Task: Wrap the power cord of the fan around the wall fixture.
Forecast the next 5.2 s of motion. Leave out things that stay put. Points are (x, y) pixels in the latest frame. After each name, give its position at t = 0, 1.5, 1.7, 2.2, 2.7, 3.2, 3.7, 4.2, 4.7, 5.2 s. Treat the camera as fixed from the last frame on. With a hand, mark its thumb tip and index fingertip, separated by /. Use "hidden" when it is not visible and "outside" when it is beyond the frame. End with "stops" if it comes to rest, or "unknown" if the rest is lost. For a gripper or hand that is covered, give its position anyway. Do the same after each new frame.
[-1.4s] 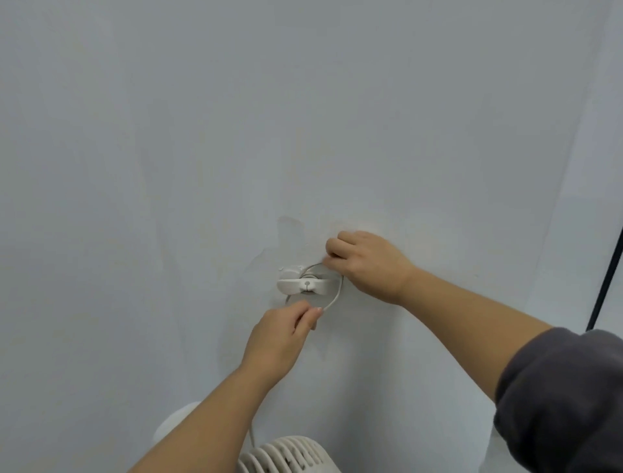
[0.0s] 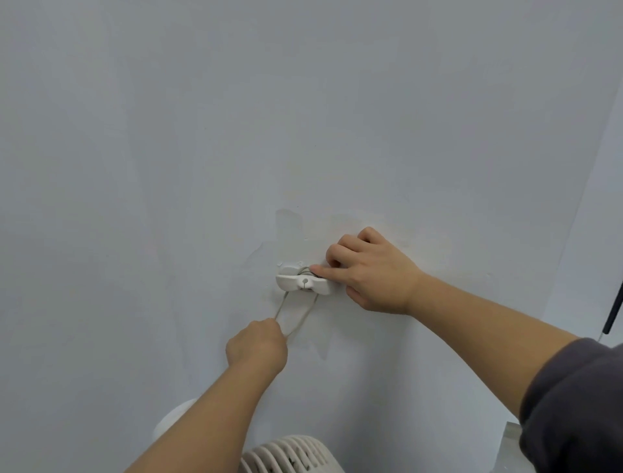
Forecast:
white fan power cord: (308, 312) (280, 272) (273, 278) (275, 265) (311, 268) (344, 292) (350, 292) (328, 299) (302, 305) (287, 294)
left hand: (275, 331)/(272, 337) (259, 263)/(267, 276) (245, 279)/(261, 294) (244, 283)/(252, 305) (292, 283)/(288, 305) (327, 308)/(339, 302) (325, 317)/(341, 311) (299, 327)/(316, 310) (272, 318)/(272, 326) (263, 290)/(262, 306)
right hand: (347, 273)/(320, 265) (288, 267)/(303, 272) (284, 267)/(303, 269) (297, 251)/(307, 266) (331, 252)/(330, 251) (351, 254)/(346, 266) (356, 258)/(342, 271) (350, 266)/(337, 277) (316, 277)/(328, 277) (312, 281)/(299, 277)

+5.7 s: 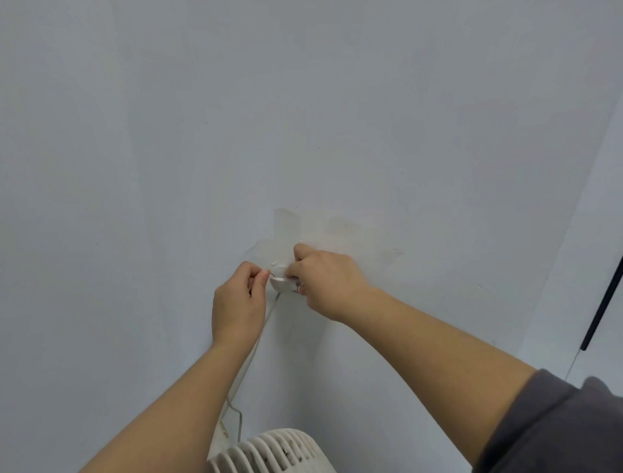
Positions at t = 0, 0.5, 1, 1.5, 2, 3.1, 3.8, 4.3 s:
white fan power cord: (275, 298) (265, 285) (271, 274) (300, 282) (332, 296) (325, 304) (304, 315) (284, 300)
left hand: (262, 269)/(264, 283) (239, 279)/(255, 308) (235, 281)/(245, 314) (279, 288)/(271, 314) (326, 312)/(324, 321) (295, 328)/(310, 327) (278, 327)/(280, 343) (257, 298)/(259, 318)
right hand: (307, 282)/(293, 280) (265, 280)/(290, 267) (301, 252)/(301, 250) (331, 272)/(323, 267) (335, 266)/(322, 272) (319, 274)/(320, 275) (320, 274)/(318, 277) (307, 272)/(299, 271)

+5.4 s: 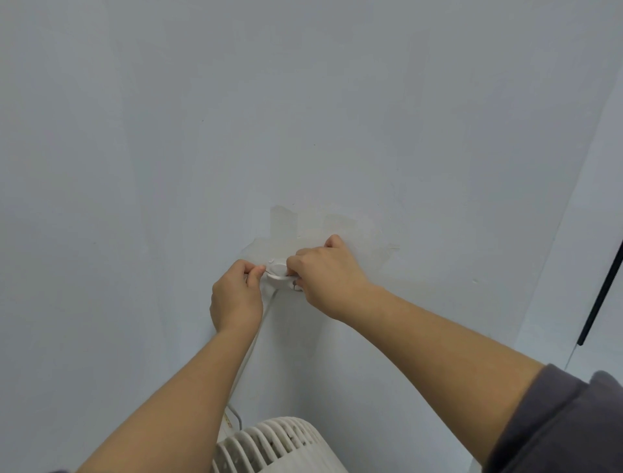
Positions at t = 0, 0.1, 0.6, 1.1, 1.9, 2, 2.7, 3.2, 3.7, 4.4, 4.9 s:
white fan power cord: (274, 292) (274, 292) (274, 296) (269, 282) (279, 277) (288, 275) (335, 300) (325, 306) (300, 305) (281, 289) (282, 273)
left hand: (256, 264)/(258, 277) (256, 263)/(258, 276) (259, 274)/(264, 291) (247, 275)/(250, 309) (251, 278)/(248, 317) (258, 279)/(252, 316) (319, 315)/(323, 320) (302, 329)/(306, 330) (264, 321)/(269, 322) (256, 270)/(254, 286) (267, 255)/(265, 266)
right hand: (304, 271)/(299, 276) (305, 271)/(299, 275) (305, 270)/(295, 271) (273, 271)/(298, 271) (303, 254)/(301, 245) (314, 246)/(305, 235) (339, 267)/(317, 264) (334, 265)/(315, 267) (326, 267)/(315, 267) stops

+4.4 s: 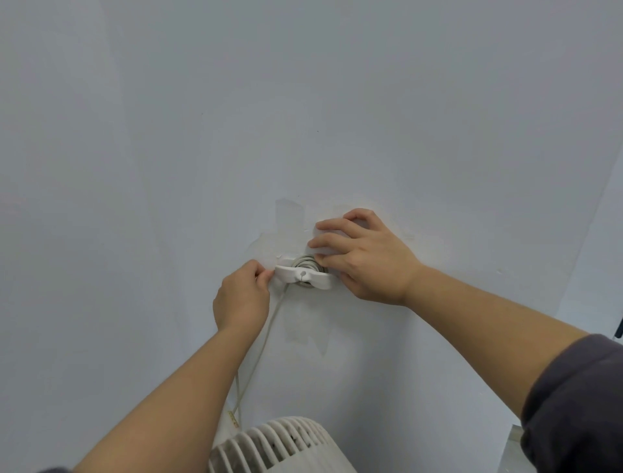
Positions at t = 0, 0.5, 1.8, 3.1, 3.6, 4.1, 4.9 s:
white fan power cord: (290, 284) (290, 268) (284, 269) (348, 297) (327, 297) (301, 306) (282, 281)
left hand: (264, 265)/(262, 282) (275, 250)/(272, 260) (262, 273)/(262, 306) (332, 324)/(326, 330) (291, 327)/(306, 325) (273, 312)/(273, 317) (254, 268)/(258, 282)
right hand: (335, 260)/(325, 261) (334, 259)/(323, 263) (300, 252)/(317, 257) (357, 260)/(335, 266) (357, 270)/(333, 270) (314, 275)/(313, 258) (309, 268)/(295, 266)

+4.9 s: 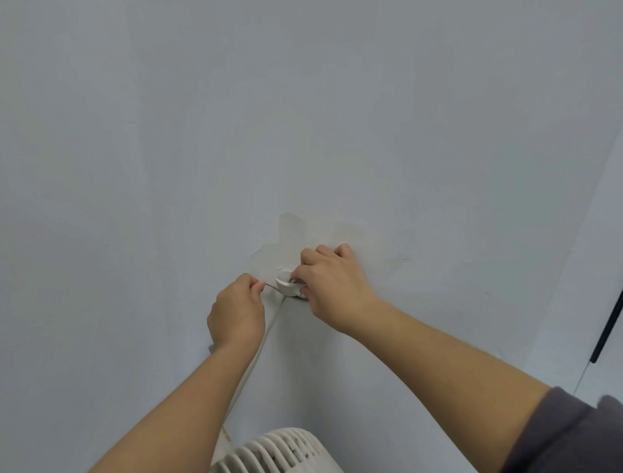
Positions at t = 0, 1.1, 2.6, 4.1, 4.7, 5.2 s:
white fan power cord: (280, 293) (265, 284) (309, 278) (296, 299) stops
left hand: (253, 278)/(257, 292) (243, 287)/(241, 321) (323, 301)/(320, 315) (279, 301)/(273, 296) (267, 298)/(273, 285) (263, 290)/(269, 277)
right hand: (308, 282)/(294, 279) (266, 276)/(293, 272) (330, 267)/(330, 279) (313, 297)/(296, 279) (321, 295)/(291, 284) (320, 297)/(290, 286)

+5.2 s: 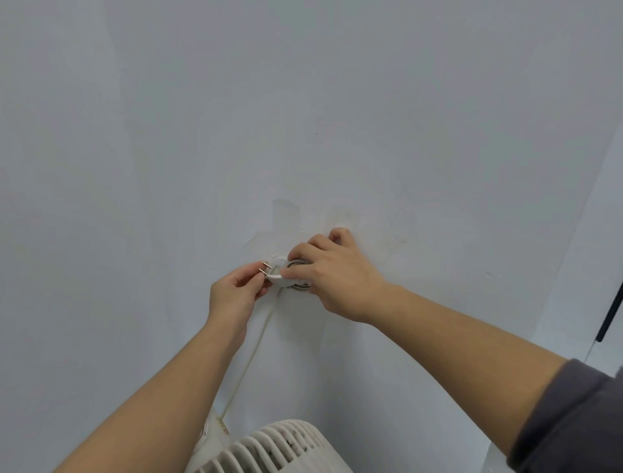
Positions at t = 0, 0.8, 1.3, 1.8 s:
left hand: (260, 278)/(265, 265) (264, 268)/(265, 258) (267, 271)/(257, 250) (265, 271)/(262, 260)
right hand: (318, 283)/(287, 273) (320, 285)/(287, 273) (319, 284)/(289, 264) (333, 300)/(296, 274)

